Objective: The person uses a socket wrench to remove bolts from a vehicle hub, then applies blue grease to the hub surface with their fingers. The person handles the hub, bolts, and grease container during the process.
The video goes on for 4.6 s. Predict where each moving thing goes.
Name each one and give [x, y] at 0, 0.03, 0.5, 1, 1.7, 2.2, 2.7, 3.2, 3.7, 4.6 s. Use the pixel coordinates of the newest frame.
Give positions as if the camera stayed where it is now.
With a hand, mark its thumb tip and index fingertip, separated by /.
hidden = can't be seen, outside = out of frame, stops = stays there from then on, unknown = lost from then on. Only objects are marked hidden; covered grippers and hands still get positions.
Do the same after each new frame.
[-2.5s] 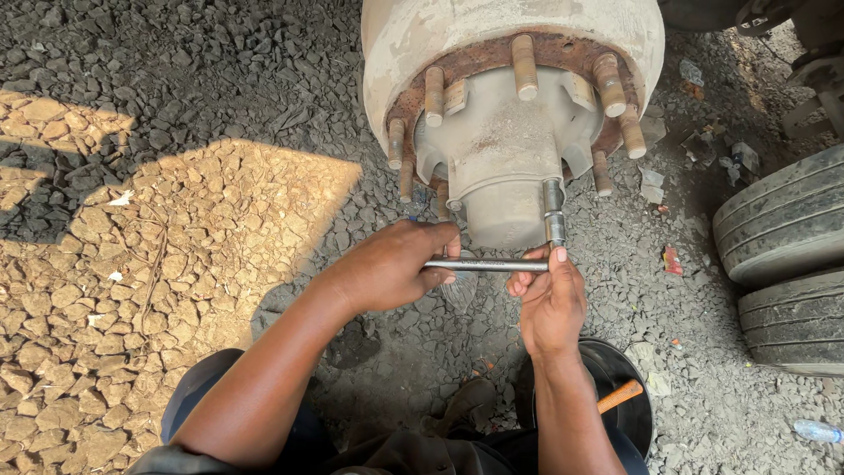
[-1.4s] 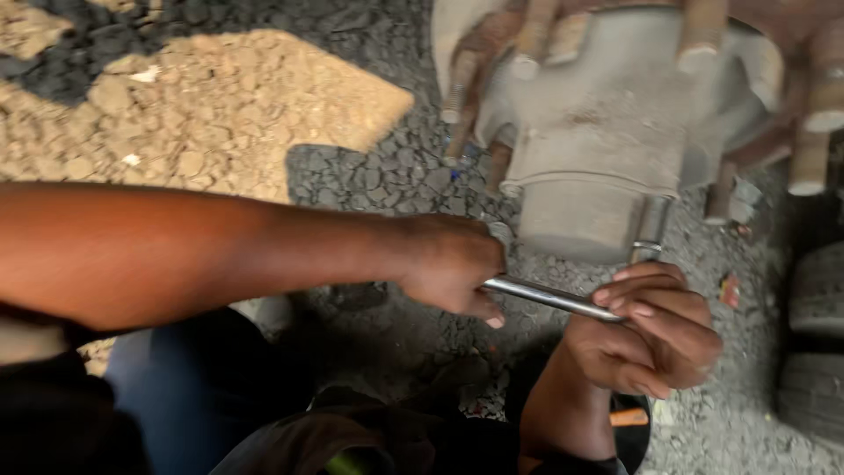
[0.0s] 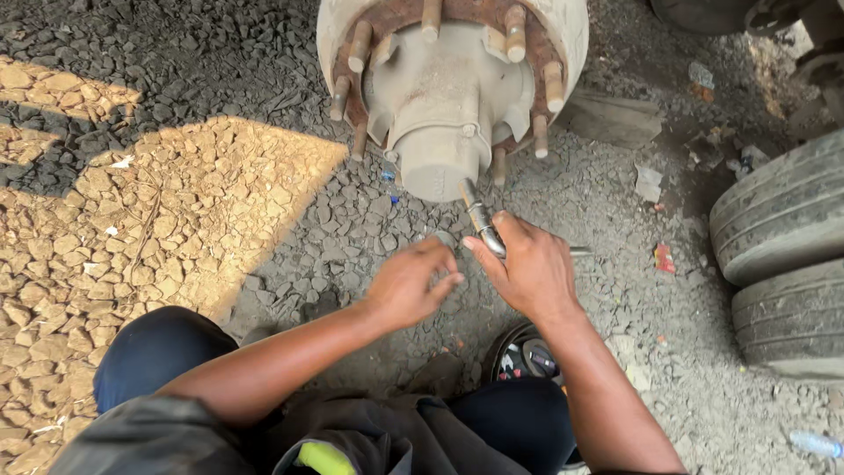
L-shaped steel socket wrench: [498, 245] [495, 247] [420, 318] [450, 320] [446, 330] [439, 335] [438, 309] [423, 307] [438, 291] [440, 248]
left hand: [459, 284]/[451, 264] [443, 279]/[435, 250] [401, 310]/[404, 302] [400, 319]/[387, 315] [413, 353]/[400, 348] [423, 339]/[419, 334] [402, 299]/[407, 285] [420, 281]/[401, 268] [419, 261]/[411, 221] [439, 213]/[447, 215]
right hand: [469, 244]/[499, 239] [468, 246]/[496, 246] [402, 313]/[416, 316] [503, 295]/[491, 320] [518, 302]/[491, 329] [501, 287]/[490, 309] [478, 300]/[442, 293] [439, 343]/[424, 337] [442, 342]/[434, 329] [411, 320]/[409, 309]

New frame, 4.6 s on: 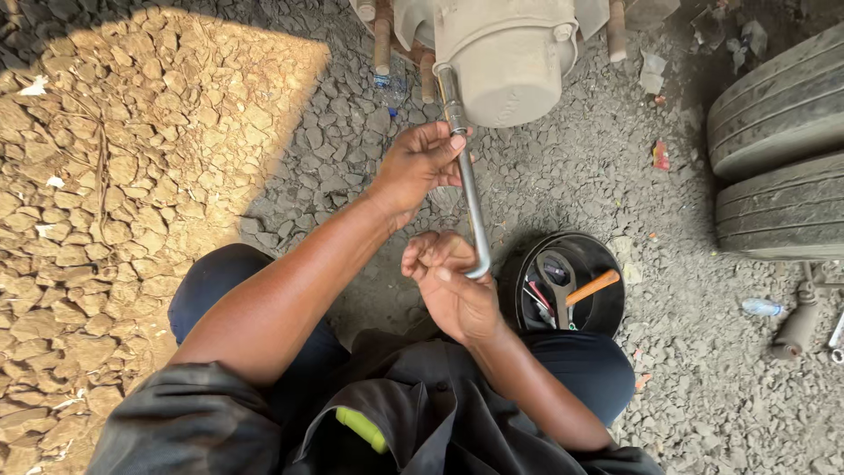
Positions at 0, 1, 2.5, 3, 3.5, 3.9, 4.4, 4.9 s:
L-shaped steel socket wrench: [470, 185] [442, 185] [466, 222] [463, 210] [446, 197] [451, 195] [491, 207] [512, 250]
left hand: [461, 140]/[469, 141] [447, 129]/[455, 159] [491, 158]/[493, 179] [475, 142]/[480, 166] [464, 131]/[470, 153] [434, 118]/[461, 139] [466, 158]/[495, 169] [453, 123]/[454, 140]
right hand: [445, 274]/[441, 260] [471, 274]/[432, 273] [456, 292]/[460, 269] [451, 297]/[437, 275] [449, 272]/[431, 256] [493, 258]/[491, 237] [496, 282]/[479, 257] [523, 306]/[499, 298]

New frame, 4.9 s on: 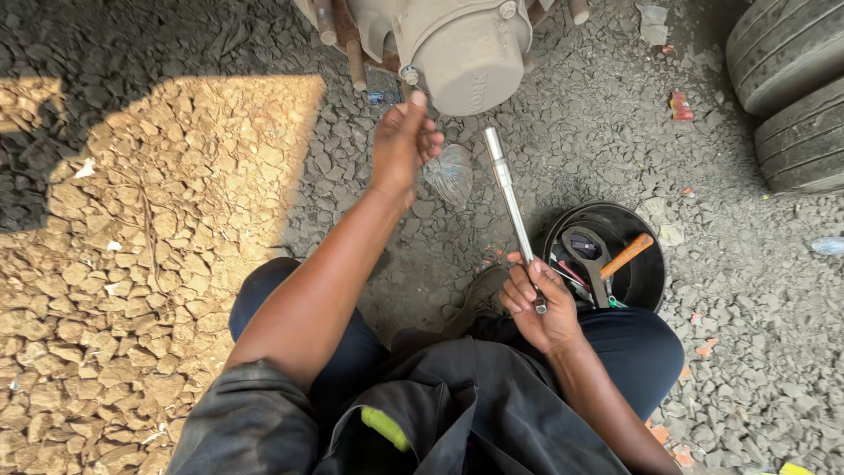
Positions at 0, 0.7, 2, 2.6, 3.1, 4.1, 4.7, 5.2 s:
L-shaped steel socket wrench: [513, 211] [456, 238] [492, 162] [484, 160] [488, 164] [474, 162] stops
small steel hub cap bolt: [410, 75] [391, 70] [422, 59] [416, 61] [405, 66] stops
left hand: [426, 102]/[434, 118] [351, 63]/[367, 78] [374, 56]/[382, 81] [373, 62]/[383, 84] [366, 63]/[367, 82] [361, 65]/[371, 89] stops
right hand: [534, 264]/[510, 261] [477, 272]/[463, 274] [502, 189]/[479, 175] [474, 207]/[496, 171] [501, 197]/[479, 164] [487, 199]/[471, 169] stops

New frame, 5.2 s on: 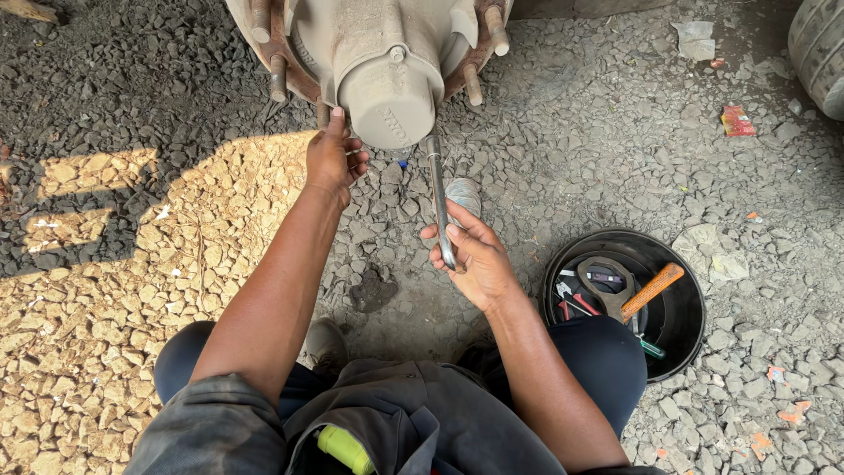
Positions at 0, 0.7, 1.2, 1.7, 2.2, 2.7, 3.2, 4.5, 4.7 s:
L-shaped steel socket wrench: [439, 195] [440, 199] [438, 199] [444, 197] [425, 197] [406, 207] [452, 205] stops
small steel hub cap bolt: [339, 112] [345, 114] [343, 117] [343, 107] [344, 110] [345, 112] [346, 115] [369, 183] [373, 190]
left hand: [335, 115]/[349, 134] [342, 115]/[350, 133] [338, 117]/[354, 132] [338, 114]/[358, 134] [390, 126]/[405, 143] [352, 128]/[365, 138] [341, 122]/[360, 141] [373, 194]/[363, 194] [378, 201]/[366, 199]
right hand: [450, 229]/[438, 201] [451, 228]/[439, 202] [450, 228]/[439, 200] [453, 226]/[442, 197] [439, 213]/[426, 182] [421, 243]/[407, 219] [466, 234]/[454, 206] stops

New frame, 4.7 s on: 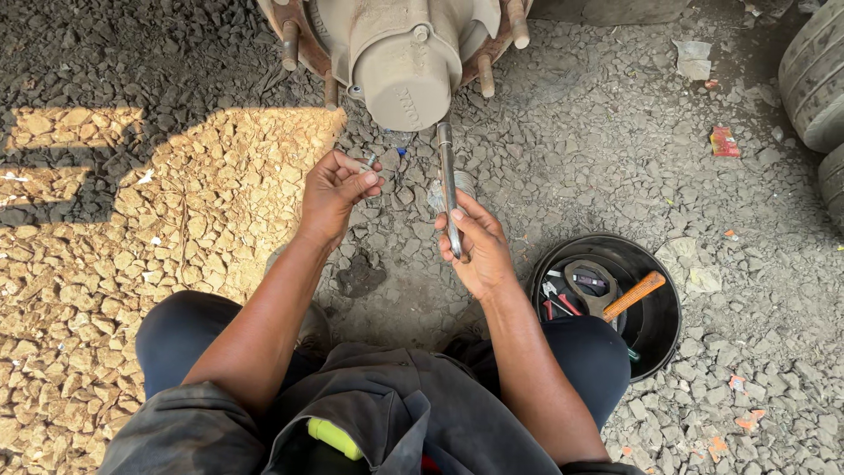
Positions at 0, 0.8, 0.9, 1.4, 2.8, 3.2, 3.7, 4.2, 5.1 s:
L-shaped steel socket wrench: [448, 185] [447, 183] [444, 181] [452, 186] [454, 175] [462, 178] [471, 174] [464, 166] [467, 175]
small steel hub cap bolt: [369, 162] [430, 209] hidden hidden [448, 191] [460, 195] [477, 188] [478, 189] [488, 188]
left hand: [373, 174]/[361, 171] [436, 182]/[443, 201] [450, 176]/[452, 202] [459, 175]/[456, 200] [459, 165]/[466, 188] [479, 166]/[474, 187] [488, 159]/[495, 183] [488, 158]/[492, 182] [496, 158]/[508, 183]
right hand: [457, 212]/[447, 188] [466, 207]/[461, 187] [480, 203]/[471, 192] [460, 231]/[451, 249] [465, 233]/[446, 240] [497, 210]/[498, 203] [469, 226]/[470, 224] [492, 209]/[445, 226] [489, 223]/[438, 234]

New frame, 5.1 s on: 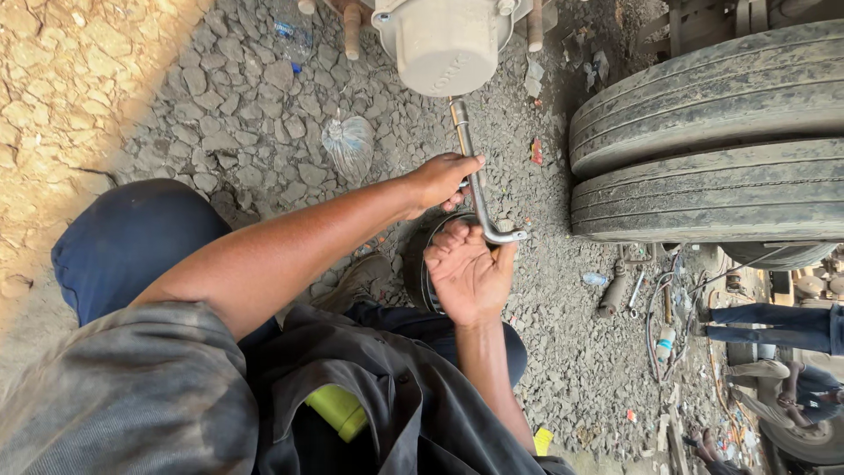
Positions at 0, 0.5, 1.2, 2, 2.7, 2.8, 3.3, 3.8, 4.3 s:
L-shaped steel socket wrench: [472, 174] [470, 176] [474, 179] [461, 182] [452, 186] [456, 186] [461, 195] [448, 179] [444, 173]
small steel hub cap bolt: [463, 185] [463, 197] [459, 190] [443, 189] [432, 191] [439, 191] [442, 194] [429, 177] [413, 186]
left hand: [484, 160]/[479, 183] [486, 171]/[474, 193] [484, 162]/[473, 189] [464, 166]/[455, 191] [452, 164]/[447, 187] [455, 161]/[451, 187] [467, 165]/[454, 192] [452, 147]/[437, 166] [424, 148]/[420, 175]
right hand: [520, 232]/[471, 236] [514, 222]/[495, 216] [506, 229]/[504, 213] [468, 233]/[463, 222] [477, 247]/[451, 233] [454, 252]/[455, 234] [503, 244]/[458, 246] [466, 246]/[480, 220] [479, 233]/[441, 234]

